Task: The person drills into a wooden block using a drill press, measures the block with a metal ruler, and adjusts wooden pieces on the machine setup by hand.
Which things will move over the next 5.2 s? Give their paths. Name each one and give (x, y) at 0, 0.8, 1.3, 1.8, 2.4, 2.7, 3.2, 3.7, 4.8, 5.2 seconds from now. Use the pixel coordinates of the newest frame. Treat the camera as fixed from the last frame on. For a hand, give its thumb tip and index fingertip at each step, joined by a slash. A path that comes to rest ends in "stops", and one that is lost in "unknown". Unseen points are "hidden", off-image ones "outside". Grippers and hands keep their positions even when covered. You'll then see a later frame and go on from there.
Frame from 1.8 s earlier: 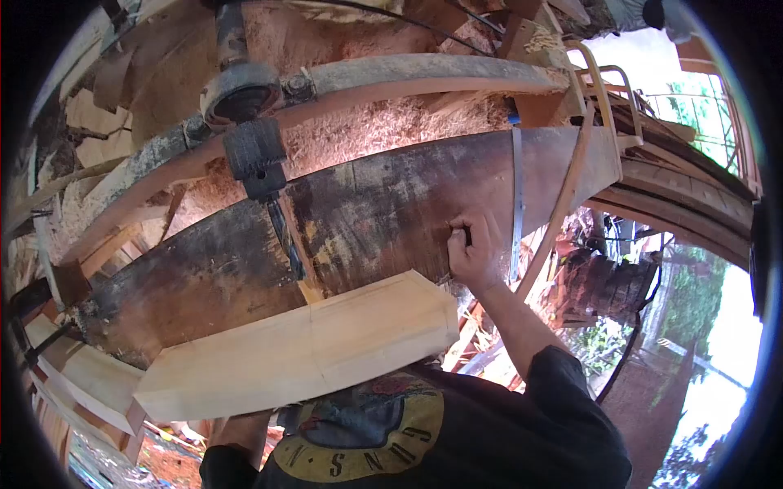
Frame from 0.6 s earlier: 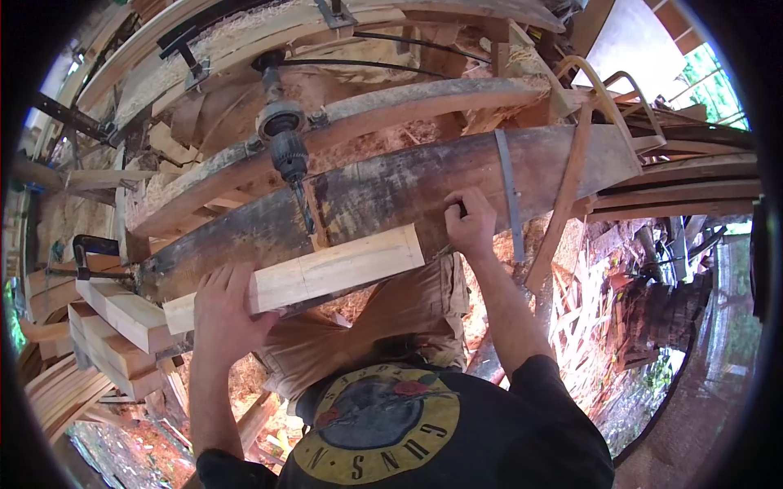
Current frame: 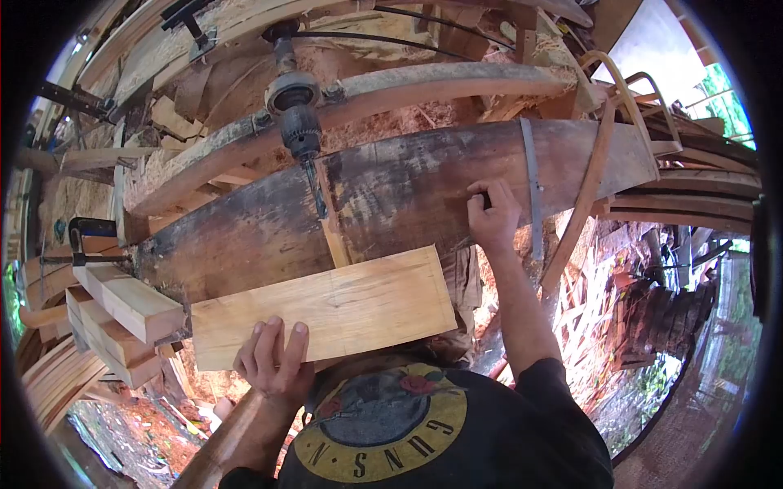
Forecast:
wide pale wooden block with pencil lines: (324, 308) (324, 309) (326, 309) (327, 308) (328, 309) (327, 309) (327, 303) (307, 290) (305, 252) (308, 257)
left hand: (297, 346)/(300, 326) (294, 345)/(302, 327) (302, 345)/(302, 327) (305, 344)/(300, 328) (301, 346)/(301, 328) (311, 344)/(298, 328) (295, 346)/(297, 319) (282, 325)/(270, 280) (220, 284)/(201, 256) (227, 281)/(204, 251)
right hand: (481, 195)/(476, 189) (480, 194)/(474, 190) (479, 195)/(474, 190) (480, 195)/(475, 191) (479, 195)/(475, 191) (479, 195)/(475, 191) (480, 195)/(475, 190) (480, 195)/(476, 189) (404, 241)/(404, 208) (413, 252)/(414, 215)

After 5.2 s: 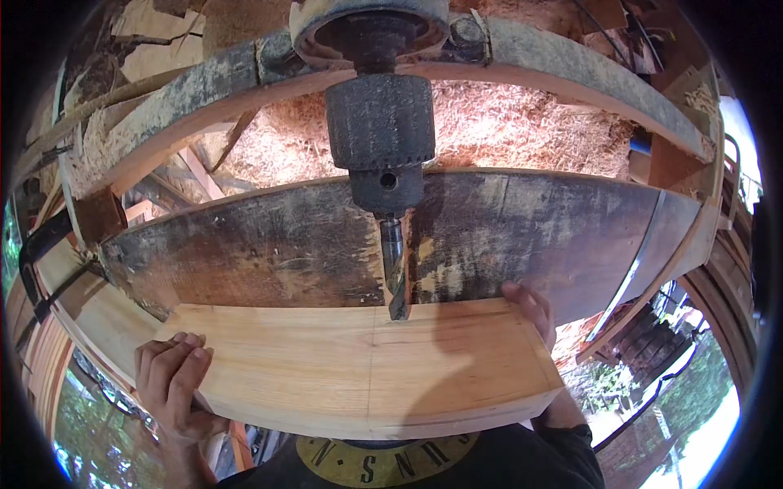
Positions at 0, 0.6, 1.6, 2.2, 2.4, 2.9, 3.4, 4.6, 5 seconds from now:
wide pale wooden block with pencil lines: (365, 369) (373, 369) (361, 369) (363, 370) (376, 372) (381, 393) (369, 395) (367, 388) (365, 388)
left hand: (250, 405)/(197, 349) (248, 391)/(209, 352) (233, 389)/(198, 351) (235, 394)/(198, 351) (246, 392)/(211, 355) (267, 407)/(243, 408) (288, 396)/(276, 409) (285, 398)/(281, 407) (282, 399)/(282, 409)
right hand: (488, 332)/(509, 292) (491, 334)/(511, 300) (487, 332)/(502, 295) (481, 340)/(501, 303) (500, 345)/(515, 299) (503, 355)/(534, 332) (488, 357)/(523, 359) (488, 349)/(519, 316) (489, 345)/(516, 313)

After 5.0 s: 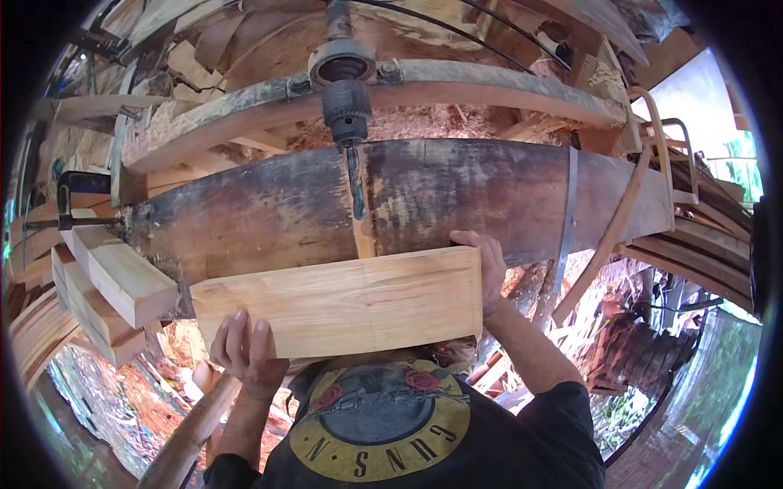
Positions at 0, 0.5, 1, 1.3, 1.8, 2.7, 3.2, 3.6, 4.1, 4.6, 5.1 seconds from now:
wide pale wooden block with pencil lines: (339, 304) (340, 306) (340, 303) (345, 303) (349, 301) (338, 303) (312, 282) (321, 226) (326, 221) (323, 227) (317, 233)
thick pale wooden block: (120, 274) (120, 274) (120, 274) (120, 274) (120, 274) (120, 274) (120, 274) (101, 257) (101, 270) stops
left hand: (263, 334)/(262, 324) (275, 329)/(261, 323) (273, 330)/(262, 324) (281, 331)/(263, 324) (289, 335)/(262, 323) (268, 336)/(257, 318) (225, 332)/(206, 284) (141, 294)/(104, 286) (134, 330)/(116, 314) (134, 348)/(124, 338) (121, 332)/(115, 323)
right hand: (445, 271)/(457, 235) (444, 274)/(460, 236) (444, 273)/(460, 234) (444, 273)/(459, 234) (446, 275)/(463, 235) (446, 264)/(459, 229) (458, 288)/(464, 220) (454, 260)/(471, 210) (450, 252)/(464, 215) (445, 256)/(467, 210) (445, 259)/(462, 212)

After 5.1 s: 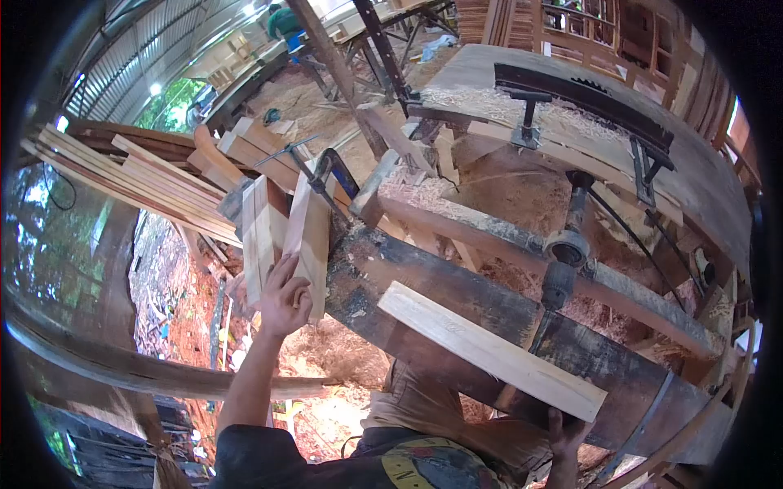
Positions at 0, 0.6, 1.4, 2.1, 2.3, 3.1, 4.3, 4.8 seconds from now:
wide pale wooden block with pencil lines: (492, 348) (494, 363) (466, 348) (462, 348) (461, 348) (465, 347) (462, 370) (456, 380)
left hand: (302, 292)/(304, 283) (402, 329)/(418, 287) (380, 309)/(373, 277) (369, 308)/(369, 278) (372, 310)/(369, 279) (389, 316)/(382, 281) (388, 355)/(373, 319) (388, 368)/(374, 337)
right hand: (555, 411)/(583, 386) (532, 412)/(567, 374) (523, 382)/(541, 360) (519, 380)/(540, 361) (518, 381)/(540, 360) (521, 385)/(541, 355) (526, 409)/(551, 381) (529, 412)/(545, 382)

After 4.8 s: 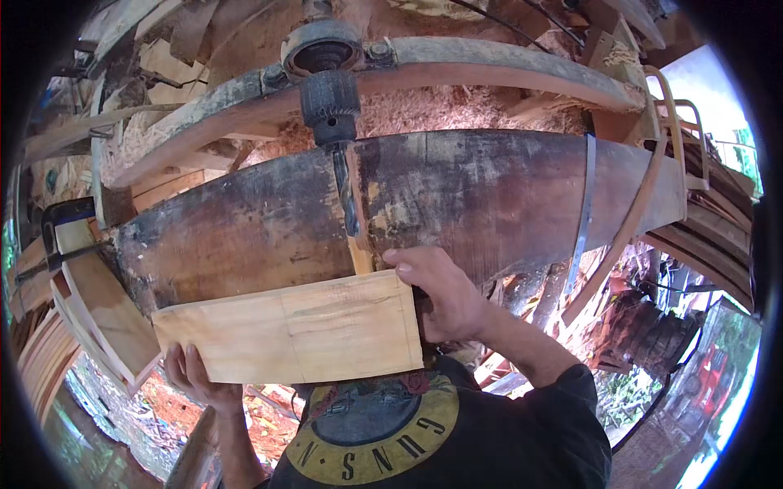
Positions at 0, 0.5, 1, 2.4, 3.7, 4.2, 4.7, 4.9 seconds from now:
wide pale wooden block with pencil lines: (289, 330) (287, 333) (285, 331) (277, 342) (289, 325) (290, 335) (293, 326) (323, 315)
left hand: (233, 356)/(190, 348) (235, 351)/(192, 351) (235, 355)/(192, 351) (237, 357)/(191, 347) (234, 350)/(194, 350) (234, 350)/(194, 350) (244, 353)/(194, 345) (267, 352)/(209, 335)
right hand: (414, 295)/(401, 262) (398, 315)/(393, 294) (418, 321)/(422, 306) (391, 322)/(391, 313) (435, 291)/(436, 278) (411, 292)/(411, 274) (413, 312)/(429, 261) (448, 304)/(464, 256)

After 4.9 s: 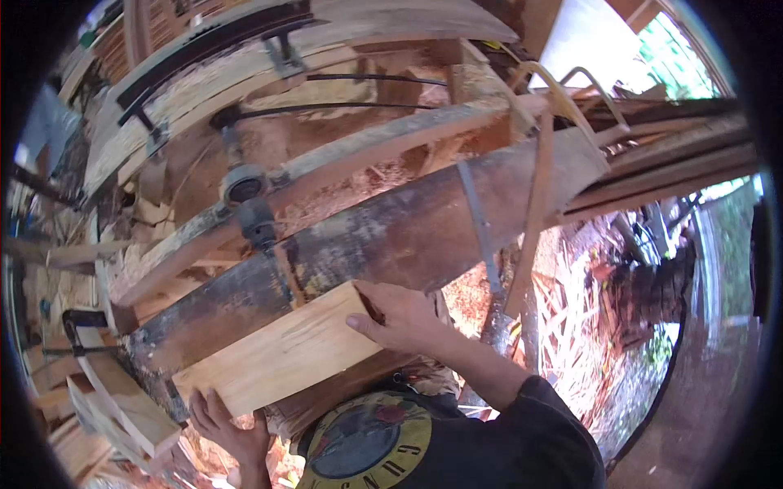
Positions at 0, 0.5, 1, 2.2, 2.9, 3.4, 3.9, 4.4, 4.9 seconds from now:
wide pale wooden block with pencil lines: (281, 355) (281, 358) (287, 350) (297, 367) (256, 351) (248, 369) (242, 371) stops
metal ruler: (480, 226) (477, 221) (466, 209) (365, 279) (264, 233) (263, 294) (273, 293) (268, 290) (263, 283)
left hand: (256, 404)/(209, 391) (303, 394)/(265, 335) (321, 386)/(260, 351) (295, 311)/(246, 273) (208, 311)/(211, 298) (204, 345)/(203, 329) (201, 335)/(178, 312) (202, 331)/(173, 300) (189, 318)/(175, 302)
right hand: (355, 319)/(362, 288) (484, 248)/(496, 230) (478, 257)/(471, 235) (347, 342)/(353, 314) (270, 306)/(280, 283) (283, 319)/(279, 297) (299, 301)/(281, 281) (276, 304)/(245, 289) (265, 298)/(234, 294)

